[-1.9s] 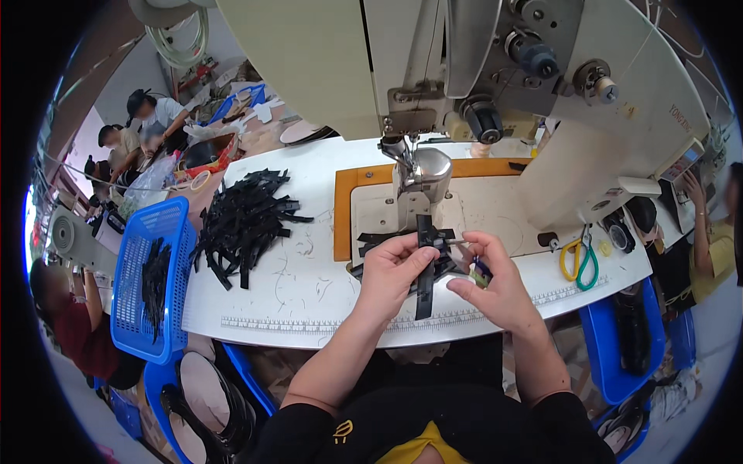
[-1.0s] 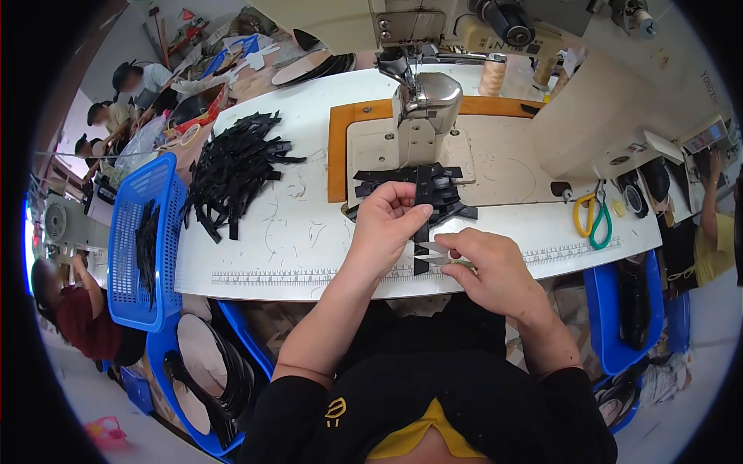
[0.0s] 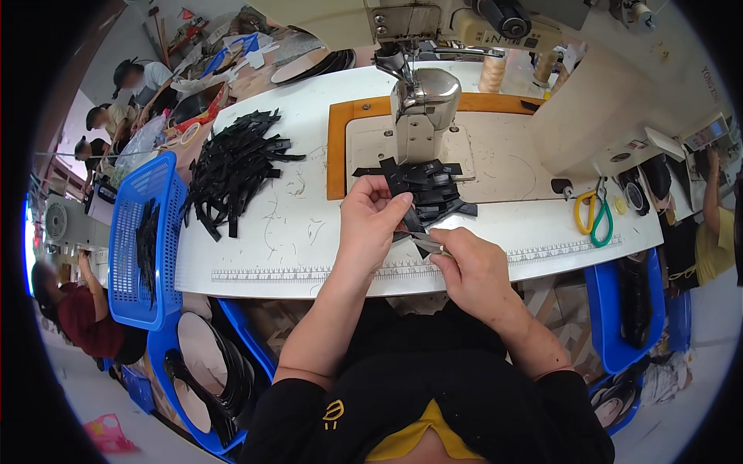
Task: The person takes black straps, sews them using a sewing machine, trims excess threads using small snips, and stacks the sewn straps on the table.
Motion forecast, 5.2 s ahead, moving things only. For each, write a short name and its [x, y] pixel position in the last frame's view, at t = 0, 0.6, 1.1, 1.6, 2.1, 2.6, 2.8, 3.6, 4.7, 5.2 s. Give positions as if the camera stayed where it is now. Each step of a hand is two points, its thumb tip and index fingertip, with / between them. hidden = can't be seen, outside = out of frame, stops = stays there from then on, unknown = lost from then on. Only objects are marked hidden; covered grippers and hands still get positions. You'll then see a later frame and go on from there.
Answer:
small thread snips: [435, 245] [455, 243] [463, 225] [460, 254] [467, 226] [469, 169] [476, 205] [333, 199] [456, 54] [460, 80]
black strap: [406, 209] [405, 218] [421, 234] [427, 233] [425, 232] [385, 167] [385, 167] [385, 167] hidden hidden
black strap: hidden hidden hidden hidden hidden hidden hidden [235, 148] [409, 30] [407, 50]
left hand: [410, 195]/[398, 186] [407, 201]/[400, 186] [430, 232]/[426, 213] [422, 241]/[416, 230] [411, 238]/[413, 239] [311, 203]/[307, 185] [243, 211]/[236, 195] [213, 147]/[217, 149] [385, 28]/[386, 26] [383, 42]/[401, 43]
right hand: [437, 258]/[437, 237] [432, 252]/[443, 220] [440, 209]/[444, 187] [443, 245]/[436, 235] [437, 237]/[431, 221] [452, 161]/[451, 149] [458, 192]/[457, 186] [309, 178]/[301, 162] [456, 53]/[434, 21] [460, 72]/[428, 37]

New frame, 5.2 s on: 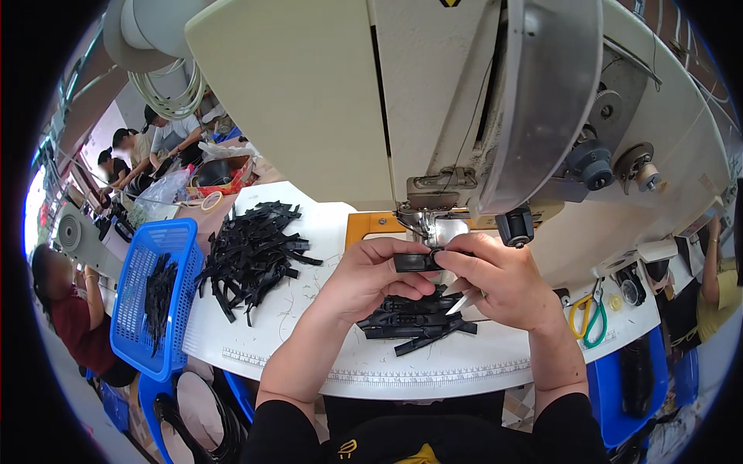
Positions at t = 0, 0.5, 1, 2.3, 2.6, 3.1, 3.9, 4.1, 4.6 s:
small thread snips: [464, 295] [456, 299] [463, 272] [482, 250] [479, 254] [472, 344] [528, 278] [509, 281] [514, 262]
black strap: [427, 262] [430, 269] [430, 245] [447, 221] [441, 225] [451, 283] [453, 280] [452, 246] [460, 224]
left hand: [409, 256]/[423, 247] [417, 268]/[420, 267] [406, 241]/[412, 240] [422, 219]/[423, 221] [413, 221]/[415, 228] [439, 292]/[446, 282] [409, 282]/[406, 288] [412, 246]/[408, 254] [418, 220]/[419, 233]
right hand: [467, 279]/[445, 259] [464, 285]/[447, 263] [468, 261]/[451, 241] [484, 242]/[468, 217] [485, 245]/[466, 220] [462, 327]/[458, 306] [498, 271]/[504, 265] [504, 243]/[509, 241] [511, 231]/[518, 224]

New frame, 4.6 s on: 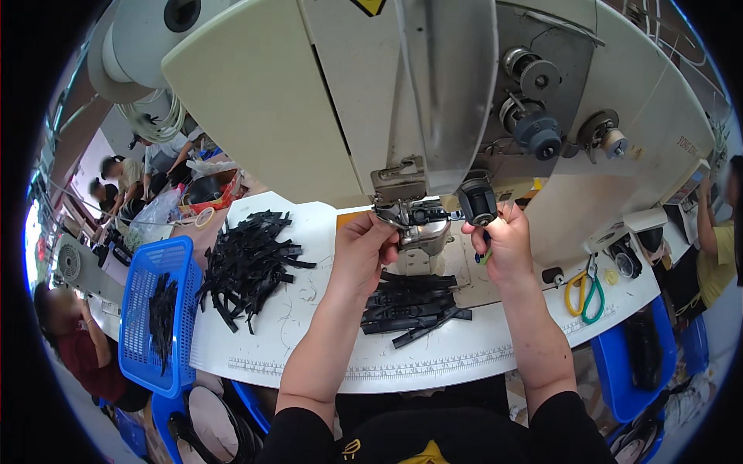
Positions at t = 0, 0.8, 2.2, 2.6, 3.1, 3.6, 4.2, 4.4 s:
small thread snips: [485, 246] [495, 250] [399, 349] [388, 371] [461, 336] [471, 349] [425, 358] [378, 365]
black strap: [430, 216] [430, 218] [383, 345] [375, 325] [397, 287] [391, 304] stops
left hand: [389, 216]/[391, 228] [394, 267]/[401, 270] [359, 363]/[363, 348] [355, 341]/[356, 333] [377, 318]/[378, 308] [311, 321]/[308, 310] [263, 293]/[266, 287] [267, 293]/[270, 293]
right hand: [480, 217]/[485, 210] [475, 224]/[475, 225] [391, 360]/[387, 339] [392, 382]/[387, 362] [448, 346]/[453, 328] [446, 347]/[452, 339] [405, 352]/[410, 356] [357, 352]/[364, 355]

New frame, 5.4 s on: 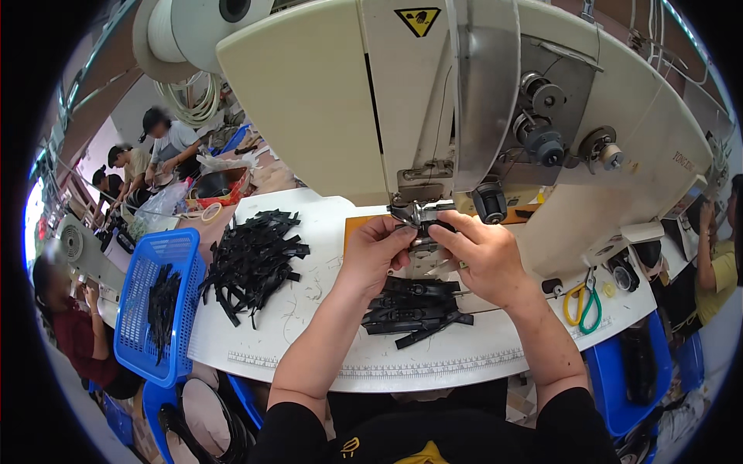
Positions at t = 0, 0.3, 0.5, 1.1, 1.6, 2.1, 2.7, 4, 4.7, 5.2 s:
small thread snips: [455, 263] [459, 246] [460, 240] [463, 238] [471, 236] [459, 322] [466, 231] [484, 230] [449, 324] [422, 380]
black strap: [427, 230] [430, 216] [430, 212] [432, 209] [436, 210] [454, 273] [432, 222] [453, 214] [400, 309] [387, 356]
left hand: [409, 229]/[406, 232] [413, 216]/[409, 220] [413, 212]/[410, 216] [413, 209]/[414, 213] [408, 213]/[409, 218] [451, 292]/[456, 286] [410, 220]/[407, 229] [412, 240]/[414, 249] [406, 289]/[427, 286] [387, 357]/[394, 340]
right hand: [457, 252]/[439, 230] [461, 238]/[452, 221] [466, 232]/[457, 221] [467, 230]/[465, 222] [475, 235]/[472, 222] [467, 296]/[449, 278] [463, 230]/[465, 223] [480, 231]/[473, 212] [417, 353]/[411, 352] [412, 385]/[412, 369]

